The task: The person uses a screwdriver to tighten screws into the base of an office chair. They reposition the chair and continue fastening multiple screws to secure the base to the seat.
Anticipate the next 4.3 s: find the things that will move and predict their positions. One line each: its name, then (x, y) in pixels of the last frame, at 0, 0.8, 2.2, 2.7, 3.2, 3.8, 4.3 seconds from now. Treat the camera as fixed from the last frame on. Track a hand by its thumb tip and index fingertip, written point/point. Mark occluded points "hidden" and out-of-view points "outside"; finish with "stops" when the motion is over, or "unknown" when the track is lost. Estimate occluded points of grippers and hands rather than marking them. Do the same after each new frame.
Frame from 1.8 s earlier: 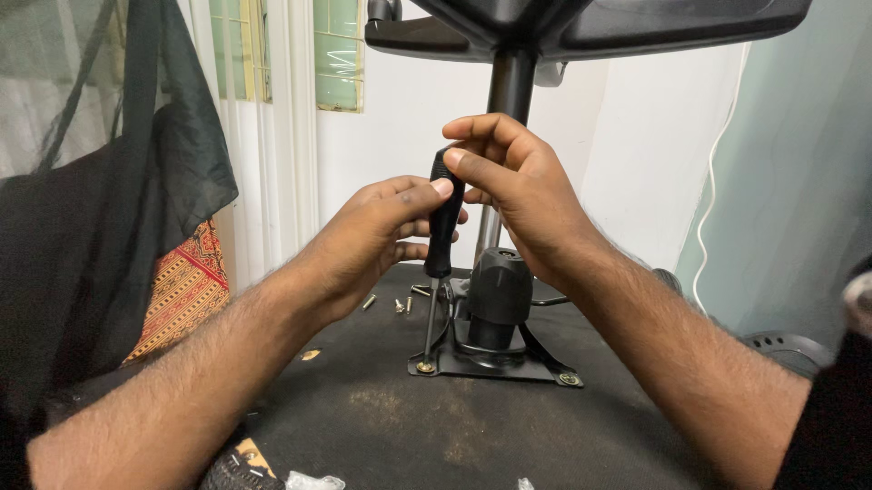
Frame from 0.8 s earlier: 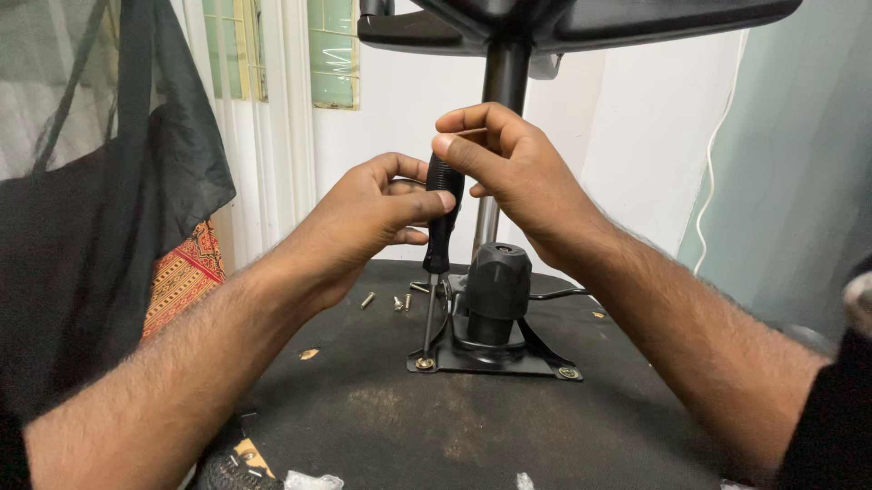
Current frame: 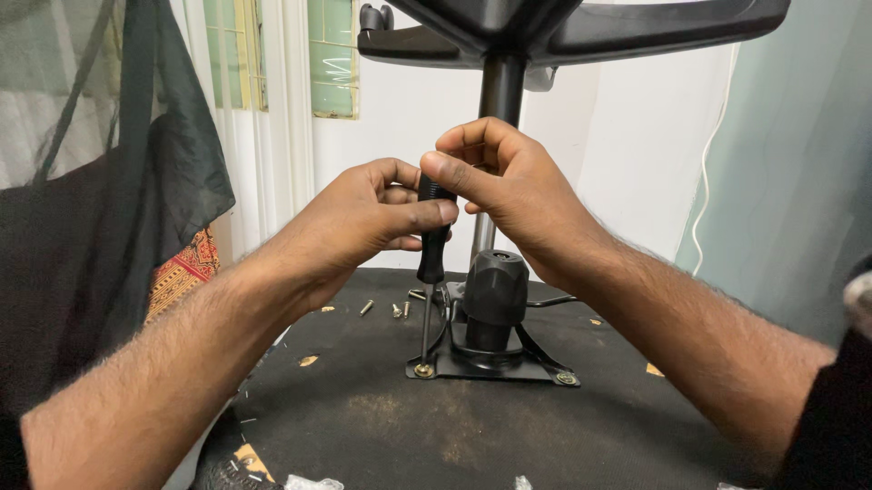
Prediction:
left hand: (449, 205)/(442, 196) (446, 205)/(432, 185) (449, 211)/(436, 186) (443, 205)/(431, 176) (435, 192)/(437, 172) (437, 191)/(437, 175) (445, 192)/(434, 174)
right hand: (437, 161)/(437, 156) (439, 159)/(440, 160) (437, 158)/(437, 154) (453, 152)/(439, 151) (466, 158)/(437, 153) (462, 155)/(438, 150) (458, 151)/(450, 137)

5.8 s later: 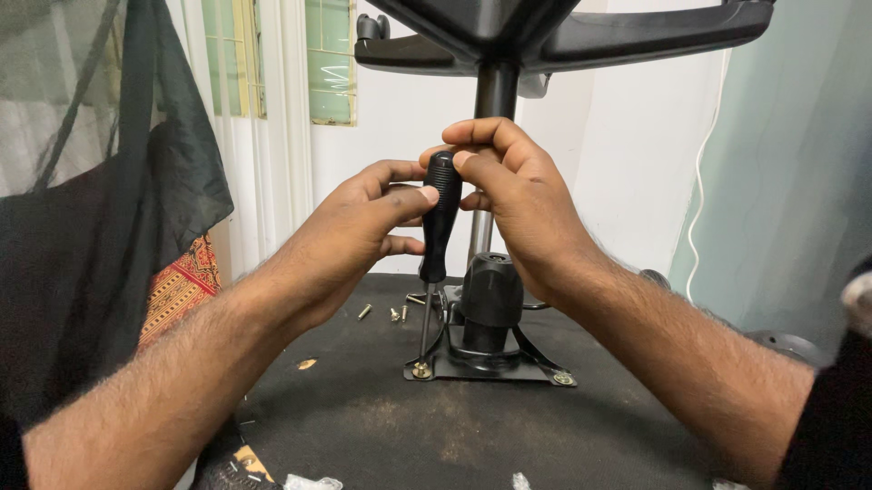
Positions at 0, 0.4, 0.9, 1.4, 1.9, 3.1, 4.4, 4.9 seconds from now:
left hand: (431, 191)/(431, 179) (442, 207)/(433, 178) (440, 204)/(434, 177) (432, 193)/(432, 176) (443, 201)/(432, 179) (444, 206)/(433, 174) (442, 205)/(443, 206) (430, 190)/(446, 205)
right hand: (466, 155)/(447, 141) (444, 161)/(448, 140) (451, 152)/(444, 141) (465, 155)/(445, 141) (450, 156)/(449, 138) (445, 159)/(448, 137) (448, 157)/(440, 146) (460, 159)/(443, 145)

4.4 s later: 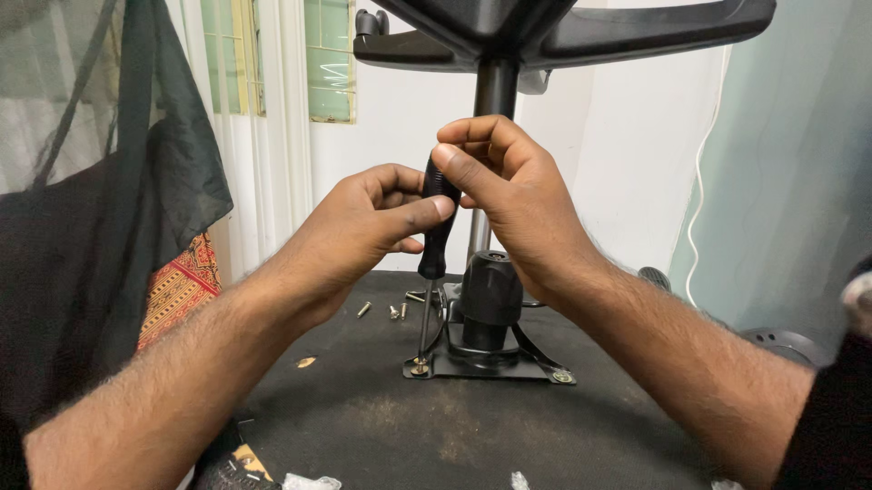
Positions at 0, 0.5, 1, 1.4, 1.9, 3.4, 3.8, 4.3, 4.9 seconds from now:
left hand: (443, 202)/(444, 203) (431, 187)/(447, 202) (444, 196)/(441, 201) (443, 199)/(443, 207) (428, 184)/(447, 200) (438, 196)/(452, 208) (447, 197)/(446, 206) (447, 202)/(444, 202) (438, 194)/(452, 210)

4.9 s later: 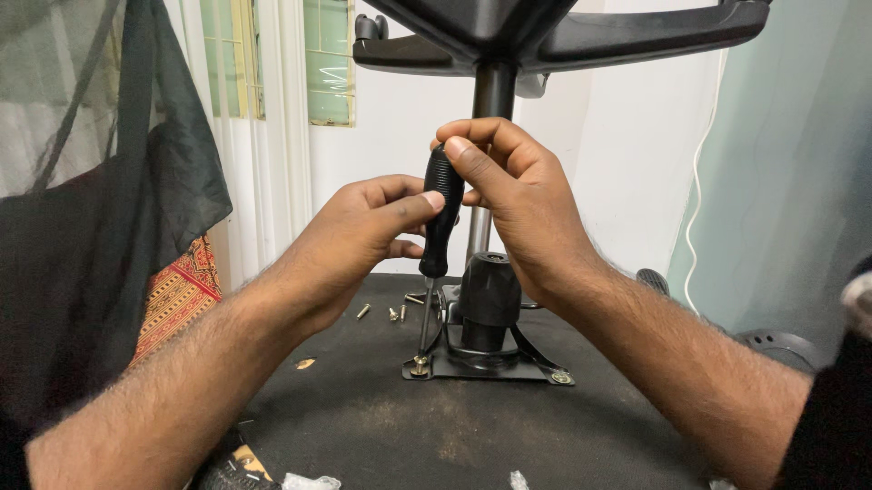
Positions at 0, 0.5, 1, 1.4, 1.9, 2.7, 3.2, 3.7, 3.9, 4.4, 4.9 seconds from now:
black-handled screwdriver: (436, 249) (432, 249) (433, 250) (429, 248) (422, 246) (412, 249) (424, 252) (460, 242) (461, 241) (462, 245) (457, 235)
brass screw with washer: (420, 365) (418, 365) (417, 364) (416, 364) (418, 366) (413, 366) (419, 364) (433, 356) (435, 354) (435, 353) hidden
left hand: (437, 196)/(452, 212) (424, 183)/(448, 201) (449, 208)/(441, 209) (432, 195)/(448, 208) (428, 193)/(434, 203) (425, 208)/(429, 215) (426, 236)/(427, 235) (428, 350)/(425, 336) (438, 373)/(415, 361) (441, 366)/(422, 365) (421, 337)/(405, 341)
right hand: (457, 148)/(441, 142) (458, 156)/(438, 144) (440, 159)/(441, 145) (455, 150)/(439, 138) (441, 159)/(432, 137) (423, 174)/(407, 146) (444, 172)/(427, 145) (490, 160)/(477, 134) (493, 159)/(481, 133) (493, 163)/(482, 137) (497, 155)/(491, 127)

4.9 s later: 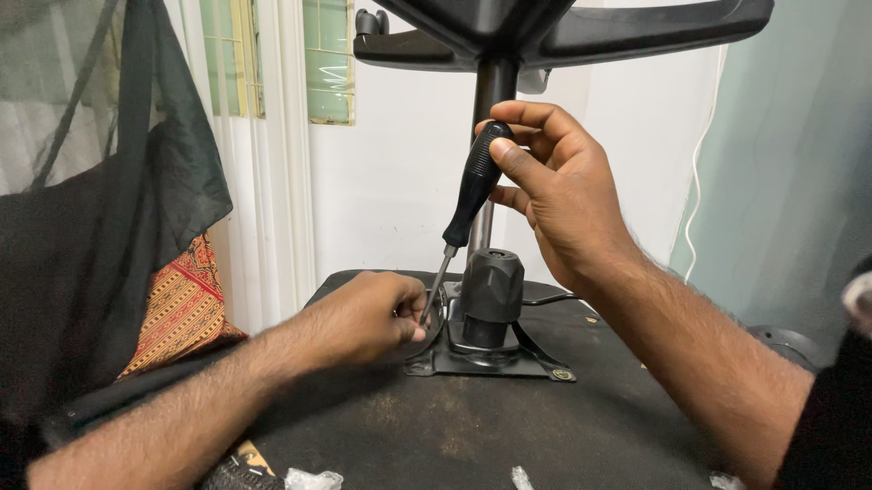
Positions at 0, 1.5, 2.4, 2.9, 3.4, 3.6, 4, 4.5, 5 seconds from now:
black-handled screwdriver: (459, 227) (510, 251) (601, 256) (601, 264) stops
brass screw with washer: hidden (405, 328) (388, 316) hidden hidden hidden hidden hidden hidden
brass screw with washer: (561, 374) (561, 374) (561, 374) (585, 373) stops
left hand: (423, 330)/(407, 335) (408, 339)/(411, 330) (545, 243)/(537, 237) (619, 215)/(597, 209) (618, 227)/(605, 232) (618, 226)/(606, 228) (622, 226)/(599, 225) (616, 230)/(610, 233) (626, 234)/(595, 237)
right hand: (500, 146)/(494, 117) (552, 177)/(545, 149) (620, 169)/(616, 146) (623, 179)/(620, 158) (634, 177)/(622, 161) (613, 183)/(616, 162) (613, 181)/(615, 159) (634, 178)/(610, 163) (608, 189)/(610, 164)

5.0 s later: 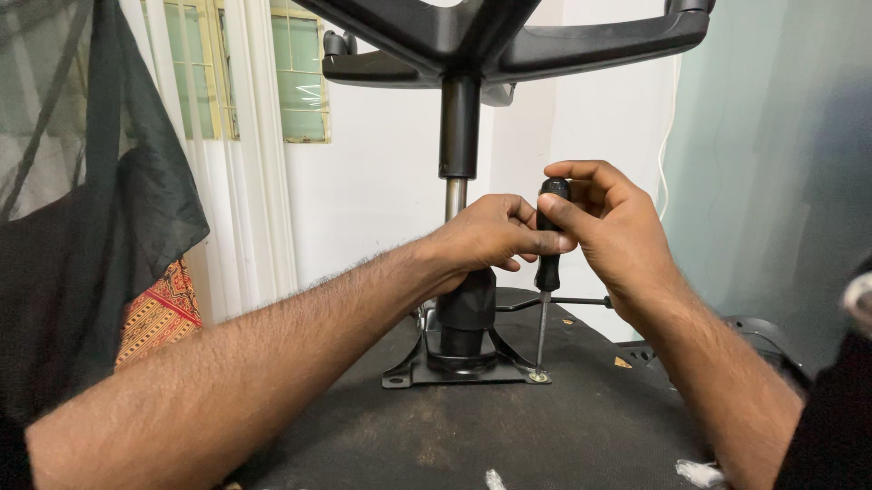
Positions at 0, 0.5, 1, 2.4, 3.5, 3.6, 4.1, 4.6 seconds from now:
left hand: (570, 242)/(545, 246) (567, 245)/(547, 250) (563, 223)/(555, 226) (570, 217)/(553, 225) (568, 233)/(549, 232) (571, 233)/(549, 235) (566, 227)/(557, 232) (559, 219)/(561, 230)
right hand: (549, 201)/(550, 178) (570, 190)/(553, 173) (554, 197)/(555, 180) (559, 188)/(558, 176) (554, 188)/(554, 177) (552, 191)/(554, 178) (557, 184)/(556, 178) (575, 176)/(549, 172)

